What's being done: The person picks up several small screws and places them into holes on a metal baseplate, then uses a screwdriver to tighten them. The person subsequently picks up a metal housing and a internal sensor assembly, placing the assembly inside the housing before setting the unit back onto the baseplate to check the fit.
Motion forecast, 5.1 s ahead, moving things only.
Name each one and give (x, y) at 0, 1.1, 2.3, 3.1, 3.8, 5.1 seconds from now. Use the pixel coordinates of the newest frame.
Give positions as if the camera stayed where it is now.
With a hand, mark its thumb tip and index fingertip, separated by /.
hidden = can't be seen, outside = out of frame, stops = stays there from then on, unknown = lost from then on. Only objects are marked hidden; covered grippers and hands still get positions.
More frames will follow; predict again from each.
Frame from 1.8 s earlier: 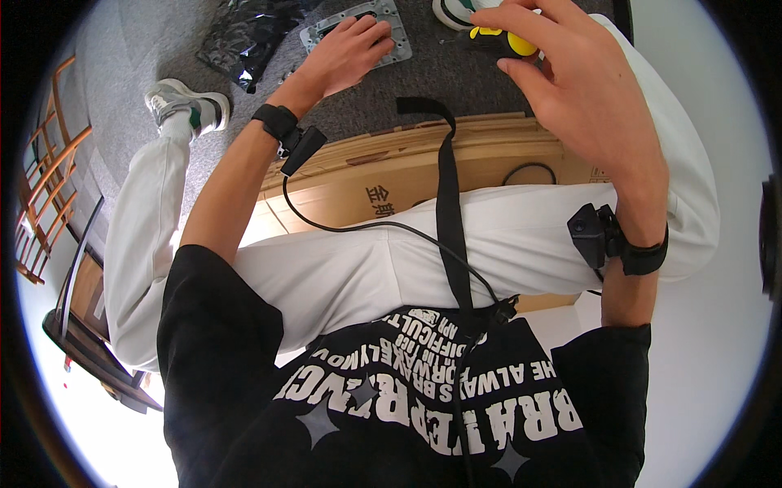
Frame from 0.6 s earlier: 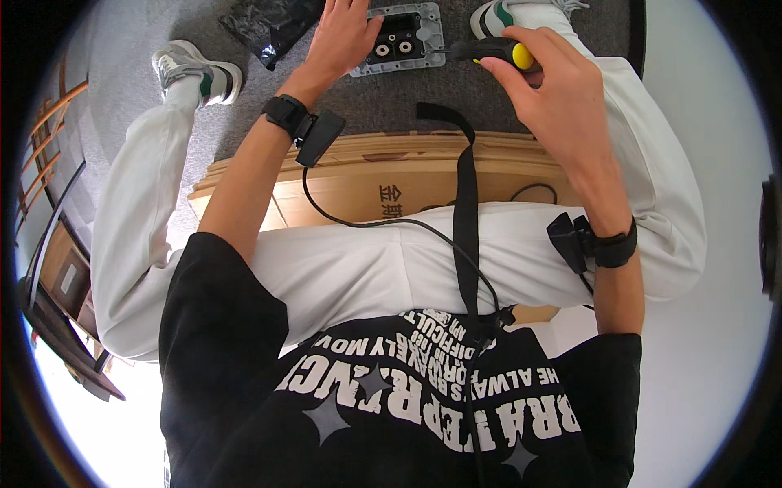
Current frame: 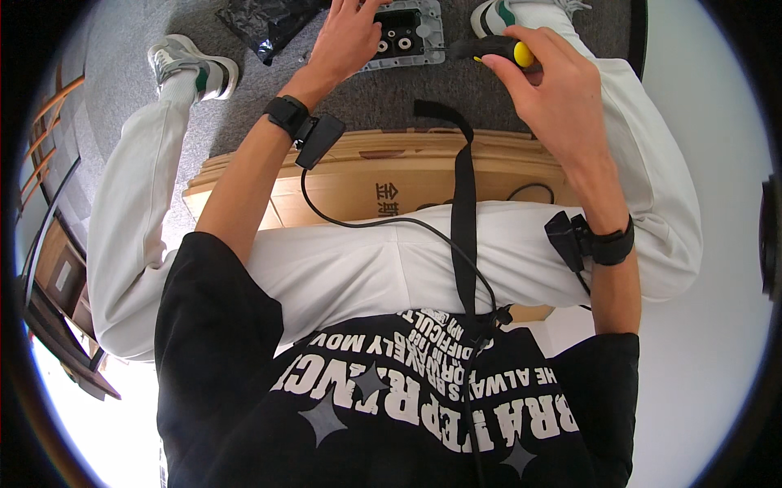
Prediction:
black and yellow screwdriver: (491, 50) (461, 30) (452, 40) (472, 41) (530, 36) (547, 53)
left hand: (376, 25)/(383, 3) (423, 39)/(431, 23) (442, 53)/(456, 25) (443, 41)/(452, 29) (411, 50)/(414, 42) (325, 17)/(316, 12)
right hand: (489, 61)/(507, 34) (451, 31)/outside (458, 45)/(457, 15) (462, 46)/(472, 14) (553, 40)/(544, 26) (556, 56)/(551, 30)

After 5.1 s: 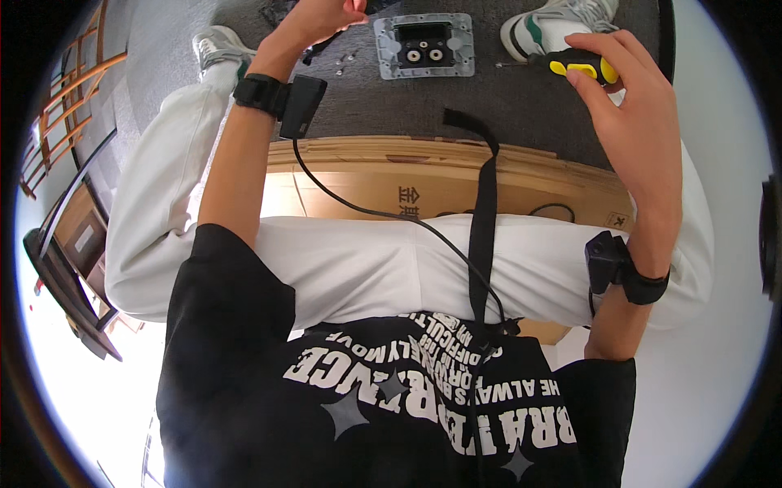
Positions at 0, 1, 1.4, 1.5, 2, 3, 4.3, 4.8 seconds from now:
black and yellow screwdriver: (569, 66) (526, 52) (526, 52) (525, 52) (511, 47) (467, 38) (460, 44) (461, 42)
left hand: (365, 20)/(356, 14) (359, 80)/(358, 71) (360, 81)/(357, 71) (361, 79)/(358, 72) (333, 25)/(324, 29) (358, 79)/(357, 72) (360, 72)/(355, 65) (362, 71)/(354, 65)
right hand: (578, 69)/(574, 42) (540, 61)/(528, 29) (538, 61)/(525, 30) (539, 62)/(527, 31) (520, 55)/(517, 26) (474, 46)/(475, 17) (466, 52)/(467, 23) (470, 51)/(462, 21)

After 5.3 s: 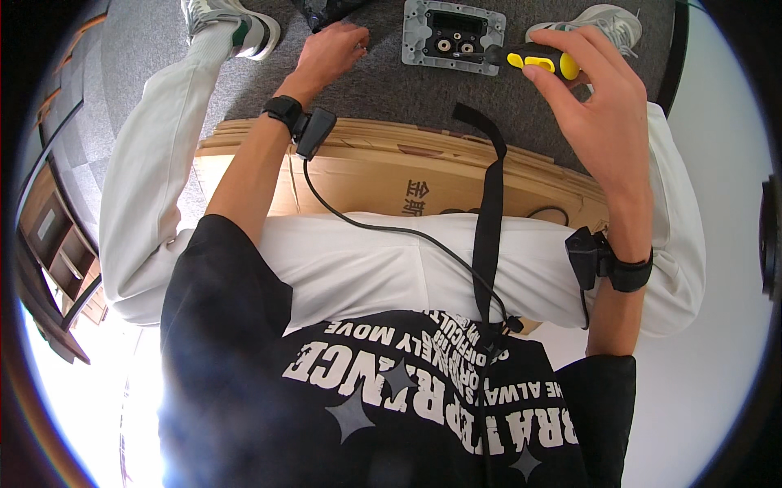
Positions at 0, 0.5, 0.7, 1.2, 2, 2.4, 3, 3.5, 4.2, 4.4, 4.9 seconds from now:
black and yellow screwdriver: (528, 59) (524, 54) (519, 43) (508, 33) (500, 48) (503, 41) (477, 44) (473, 55) (481, 59) (491, 50) (480, 42)
left hand: (364, 50)/(360, 41) (366, 51)/(361, 35) (354, 32)/(351, 21) (402, 35)/(407, 15) (419, 42)/(421, 15) (441, 62)/(442, 11) (440, 69)/(443, 2) (452, 59)/(465, 14) (421, 24)/outside (434, 31)/(419, 26) (435, 40)/(417, 29)
right hand: (536, 69)/(533, 35) (529, 68)/(528, 35) (522, 54)/(534, 29) (507, 42)/(526, 23) (470, 36)/(499, 51) (486, 24)/(507, 52) (482, 60)/(505, 62) (490, 80)/(491, 79) (460, 43)/(480, 62) (475, 39)/(496, 58) (475, 45)/(499, 61)

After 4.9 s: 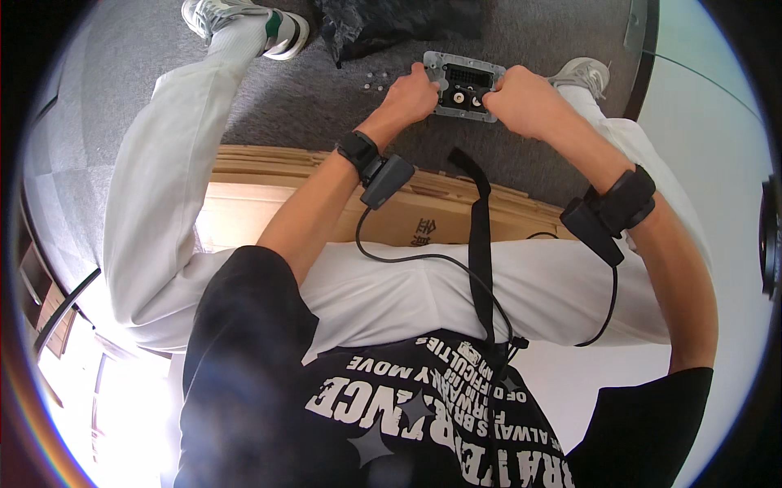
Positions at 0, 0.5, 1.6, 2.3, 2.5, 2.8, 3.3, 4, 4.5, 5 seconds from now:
black and yellow screwdriver: (491, 94) (497, 96) (510, 91) (512, 102) (507, 103) (501, 95) (504, 86) (507, 89) (495, 82) (471, 91)
left hand: (435, 84)/(415, 71) (434, 85)/(416, 71) (436, 84)/(417, 72) (440, 84)/(423, 69) (435, 83)/(417, 71) (437, 82)/(420, 70) (434, 79)/(418, 67) (434, 83)/(415, 69) (434, 82)/(415, 69) (459, 107)/(443, 61)
right hand: (489, 97)/(504, 112) (492, 102)/(508, 105) (504, 78)/(512, 93) (488, 99)/(488, 63) (507, 98)/(529, 82) (487, 100)/(502, 72) (504, 90)/(517, 59) (500, 91)/(514, 60) (510, 101)/(507, 67) (483, 124)/(492, 69)

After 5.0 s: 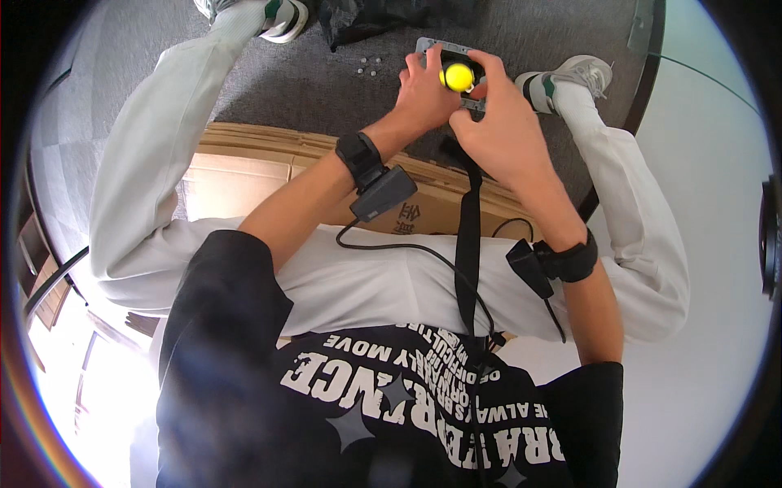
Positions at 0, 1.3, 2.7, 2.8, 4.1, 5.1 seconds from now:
black and yellow screwdriver: (458, 77) (510, 46) (516, 32) (519, 27) (509, 89) (483, 59)
left hand: (451, 96)/(437, 50) (458, 64)/(453, 43) (492, 45)/(487, 33) (496, 40)/(492, 27) (418, 66)/(416, 62) (416, 64)/(411, 64)
right hand: (467, 109)/(478, 53) (509, 103)/(514, 96) (547, 110)/(548, 98) (551, 106)/(553, 94) (522, 85)/(534, 92) (488, 49)/(502, 52)

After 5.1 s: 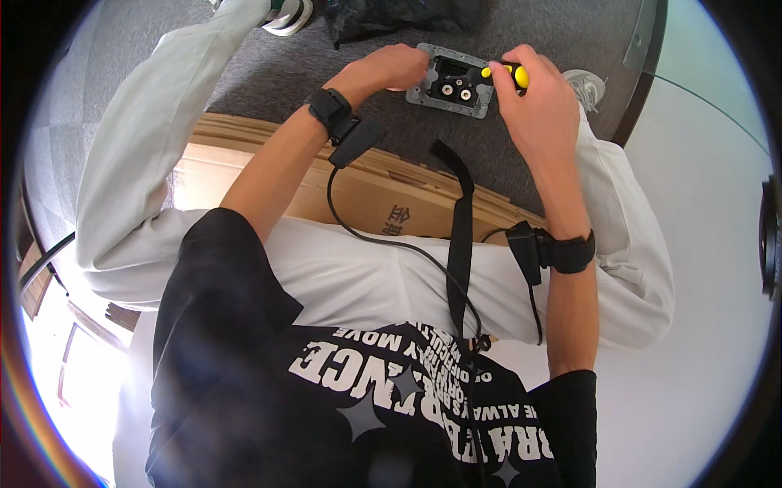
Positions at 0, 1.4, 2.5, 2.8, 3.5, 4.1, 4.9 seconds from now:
right hand: (503, 64)/(514, 68) (499, 78)/(501, 51) (508, 79)/(522, 72) (503, 69)/(501, 52) (491, 82)/(499, 64) (492, 73)/(502, 59) (501, 79)/(522, 79)

